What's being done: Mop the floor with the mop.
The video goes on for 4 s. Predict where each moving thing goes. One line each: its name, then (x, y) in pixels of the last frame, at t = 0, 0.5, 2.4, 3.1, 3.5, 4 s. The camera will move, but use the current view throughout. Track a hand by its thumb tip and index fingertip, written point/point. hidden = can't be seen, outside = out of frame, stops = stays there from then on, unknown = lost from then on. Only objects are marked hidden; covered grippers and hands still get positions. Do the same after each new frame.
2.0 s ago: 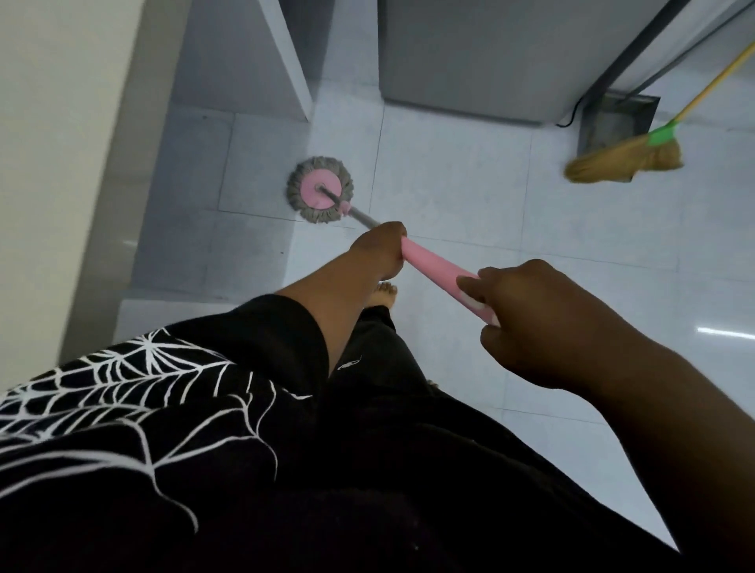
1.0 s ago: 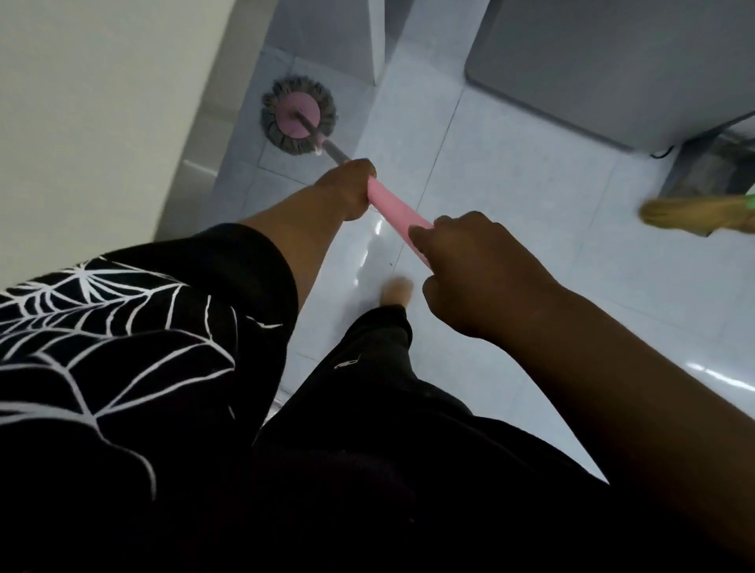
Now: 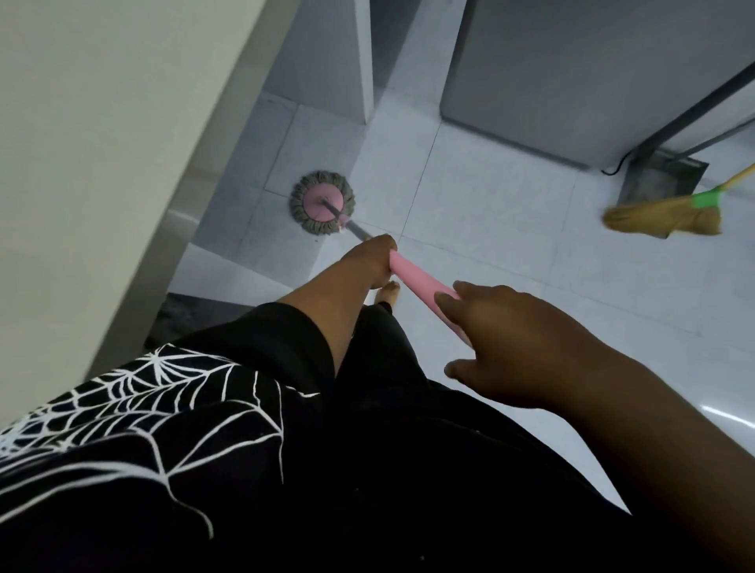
pink-handled spin mop: (361, 234) (331, 161) (351, 148) (302, 117) (365, 182) (355, 189)
left hand: (384, 269)/(386, 254) (361, 199)/(364, 198) (377, 182)/(374, 177) (333, 158)/(328, 150) (394, 208)/(390, 207) (381, 206)/(377, 206)
right hand: (441, 358)/(434, 299) (418, 231)/(394, 187) (459, 173)/(429, 151) (404, 134)/(378, 120) (506, 201)/(476, 190) (488, 210)/(453, 192)

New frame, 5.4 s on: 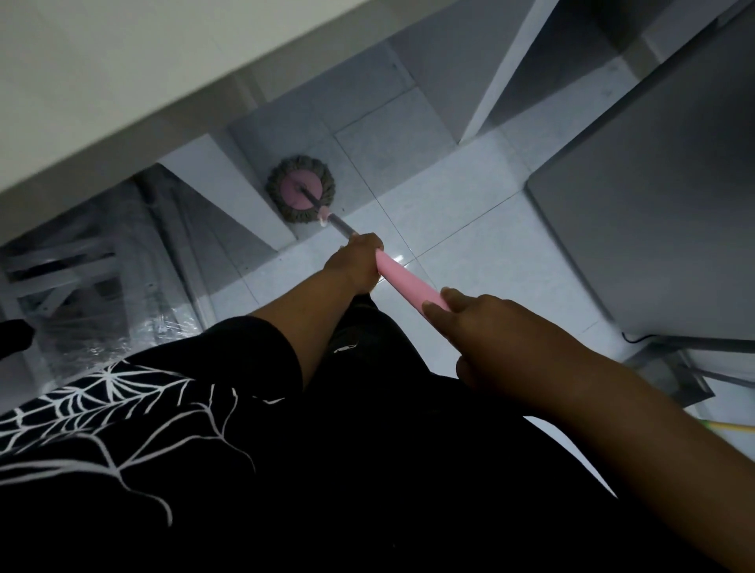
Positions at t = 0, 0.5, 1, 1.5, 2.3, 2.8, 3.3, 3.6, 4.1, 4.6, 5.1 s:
pink-handled spin mop: (343, 228) (298, 139) (309, 122) (400, 252) (458, 144) (451, 128) (388, 253) (373, 262) (426, 166) (478, 128) (510, 156)
left hand: (377, 270)/(380, 251) (323, 191)/(330, 177) (330, 182)/(337, 170) (405, 292)/(417, 287) (440, 198)/(457, 189) (430, 181)/(442, 177) (383, 296)/(400, 291) (371, 299)/(388, 298) (405, 223)/(423, 225) (449, 201)/(463, 202) (471, 218)/(489, 217)
right hand: (457, 346)/(424, 302) (367, 219)/(354, 189) (389, 197)/(373, 167) (484, 428)/(458, 370) (480, 257)/(479, 232) (459, 231)/(459, 207) (338, 411)/(358, 361) (286, 412)/(316, 380) (361, 251)/(383, 234) (453, 199)/(478, 175) (484, 236)/(488, 232)

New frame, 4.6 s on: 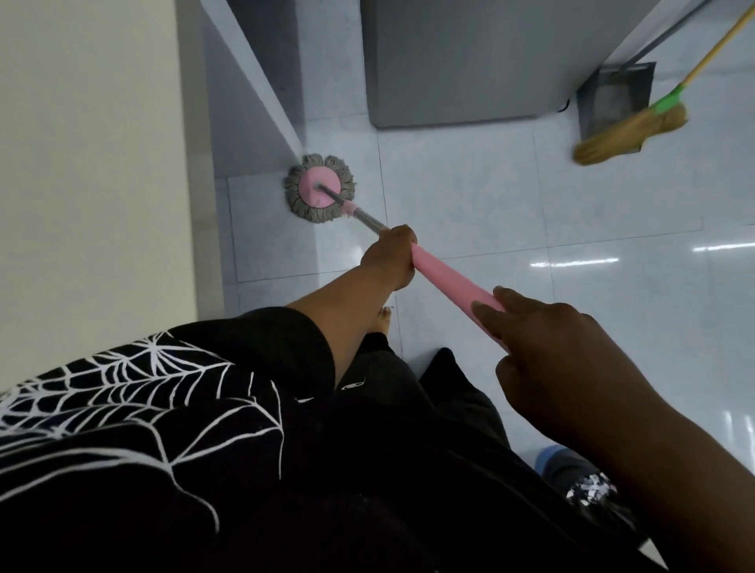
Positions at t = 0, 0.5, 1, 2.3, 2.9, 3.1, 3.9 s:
pink-handled spin mop: (373, 223) (421, 214) (364, 93) (363, 67) outside outside outside
left hand: (404, 261)/(410, 246) (432, 251)/(437, 231) (396, 146)/(396, 144) (393, 112)/(399, 134) (364, 50)/(361, 58) outside/(333, 7) (304, 1)/outside
right hand: (485, 344)/(462, 295) (539, 338)/(531, 325) (444, 159)/(426, 119) (420, 164)/(422, 125) (386, 37)/outside outside outside

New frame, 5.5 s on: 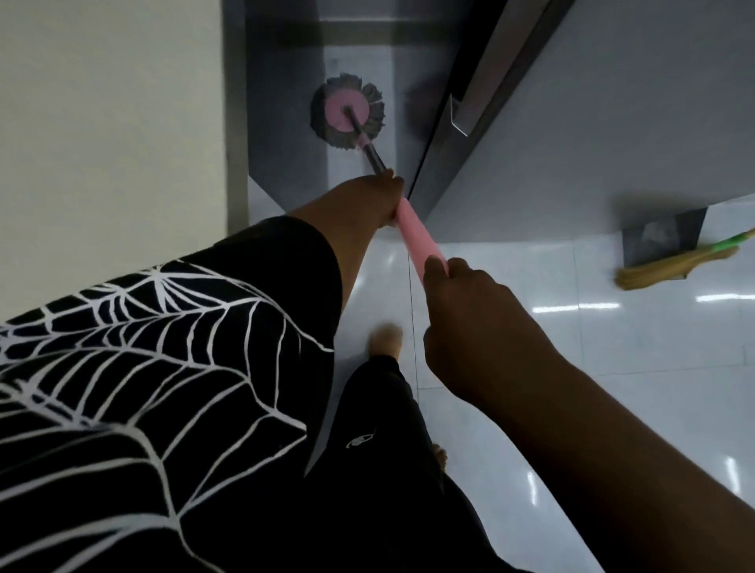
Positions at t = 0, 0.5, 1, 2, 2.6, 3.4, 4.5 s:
pink-handled spin mop: (375, 161) (396, 201) (424, 256) (475, 503) (476, 351) (657, 554) outside

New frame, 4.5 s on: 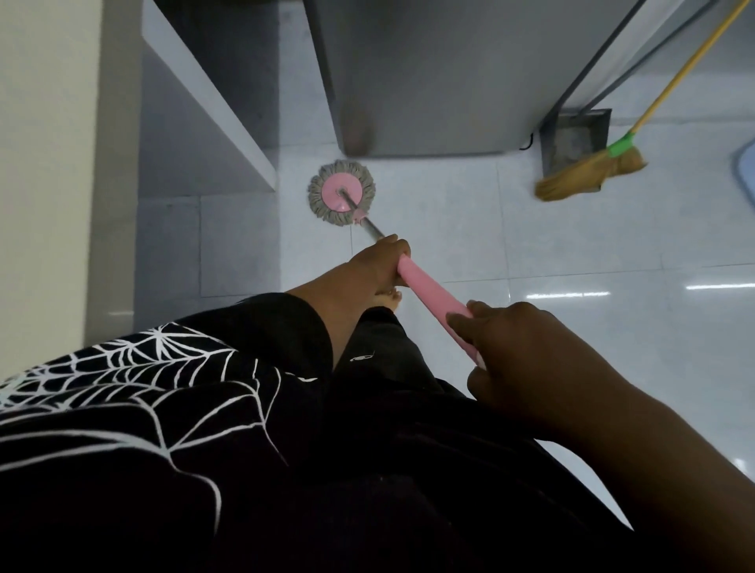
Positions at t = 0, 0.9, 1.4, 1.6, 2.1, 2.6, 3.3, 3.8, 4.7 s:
pink-handled spin mop: (374, 230) (336, 301) (266, 220) (250, 208) (296, 329) (332, 412) (317, 259) (348, 347) (395, 384)
left hand: (403, 278)/(403, 264) (385, 335)/(384, 316) (314, 256)/(321, 246) (298, 248)/(307, 232) (323, 352)/(337, 322) (351, 424)/(361, 399) (328, 291)/(338, 269) (360, 361)/(373, 341) (396, 395)/(411, 381)
right hand: (455, 351)/(435, 302) (420, 453)/(397, 406) (295, 360)/(303, 325) (266, 310)/(274, 290) (321, 511)/(329, 468) outside (350, 398)/(352, 366) (388, 547)/(381, 497) outside/(420, 552)

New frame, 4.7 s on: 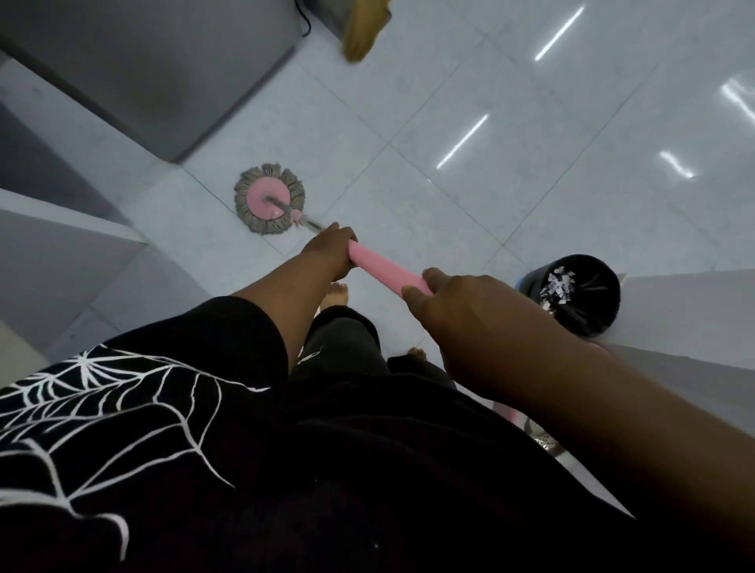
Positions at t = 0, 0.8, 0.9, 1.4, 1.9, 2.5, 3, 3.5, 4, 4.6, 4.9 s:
pink-handled spin mop: (315, 227) (260, 161) (284, 177) (388, 256) (343, 178) (252, 54) (337, 114) (444, 187) (390, 111) (301, 12) (339, 39)
left hand: (347, 259)/(351, 242) (283, 212)/(292, 193) (303, 225)/(312, 205) (396, 287)/(400, 264) (367, 225)/(369, 207) (282, 126)/(290, 112) (351, 175)/(354, 156) (452, 234)/(446, 217) (406, 173)/(406, 161) (324, 97)/(327, 82) (349, 121)/(353, 106)
right hand: (433, 326)/(406, 283) (348, 238)/(333, 220) (379, 261)/(364, 238) (536, 377)/(505, 343) (465, 262)/(441, 227) (343, 85)/(333, 86) (458, 171)/(437, 160) (622, 271)/(580, 248) (539, 168)/(511, 148) (406, 49)/(389, 26) (460, 75)/(437, 63)

